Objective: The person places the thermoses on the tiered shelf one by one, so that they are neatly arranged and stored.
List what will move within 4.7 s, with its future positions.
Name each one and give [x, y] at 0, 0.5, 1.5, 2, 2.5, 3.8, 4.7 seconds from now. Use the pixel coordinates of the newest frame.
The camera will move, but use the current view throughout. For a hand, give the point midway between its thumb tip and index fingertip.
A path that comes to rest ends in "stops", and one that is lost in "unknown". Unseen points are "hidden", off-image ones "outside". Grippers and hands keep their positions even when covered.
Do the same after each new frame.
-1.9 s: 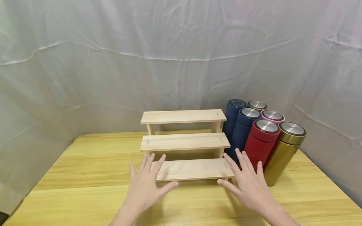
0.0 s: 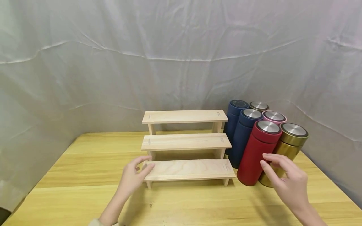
gold thermos: [283, 155] [283, 155] [283, 155] [283, 155] [284, 156] [296, 160] [282, 156]
left hand: [154, 161] [148, 159] [149, 164] [152, 168] stops
right hand: [264, 159] [279, 155] [303, 149] [289, 152] [284, 154] [296, 158] [280, 154]

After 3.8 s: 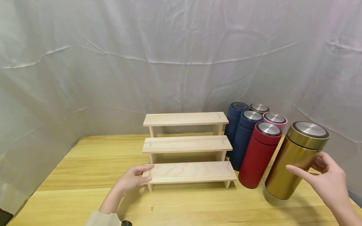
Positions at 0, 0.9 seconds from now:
gold thermos: [295, 161] [280, 156]
right hand: [298, 160] [281, 155]

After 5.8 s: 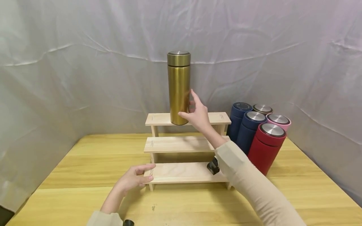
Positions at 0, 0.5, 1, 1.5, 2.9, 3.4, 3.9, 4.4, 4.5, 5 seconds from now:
gold thermos: [179, 88] [168, 87] stops
right hand: [186, 101] [177, 105] [178, 105] [182, 109] [205, 131] [216, 140] [233, 146] [253, 152] [256, 153] [273, 158]

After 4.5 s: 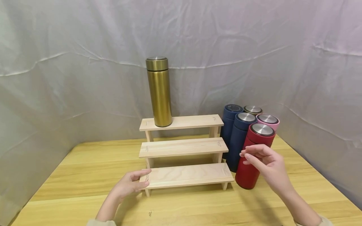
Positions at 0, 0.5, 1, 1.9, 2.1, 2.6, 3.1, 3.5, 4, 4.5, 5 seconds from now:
red thermos: [255, 157] [255, 157] [255, 157] [255, 157] [255, 157] [255, 156] [255, 157] [255, 157] [255, 151] [253, 143] [251, 134]
right hand: [247, 153] [264, 157] [275, 158] [265, 153] [260, 153] [255, 157] [254, 157] [255, 158] [254, 153] [251, 144] [249, 135]

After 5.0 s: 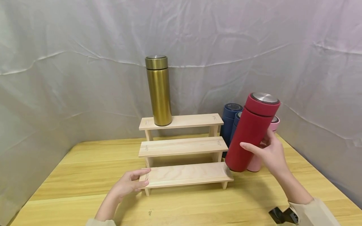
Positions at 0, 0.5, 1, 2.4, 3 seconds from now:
red thermos: [251, 132] [244, 124] [233, 115] [211, 84] [202, 87]
right hand: [249, 134] [241, 126] [230, 117] [208, 87] [201, 88]

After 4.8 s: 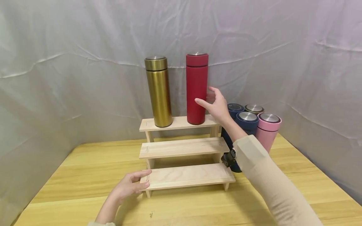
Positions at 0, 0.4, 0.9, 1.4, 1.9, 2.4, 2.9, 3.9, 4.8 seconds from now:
right hand: [204, 93] [206, 97] [209, 105] [215, 116] [226, 127] [240, 130] [253, 129] [282, 124] [271, 132]

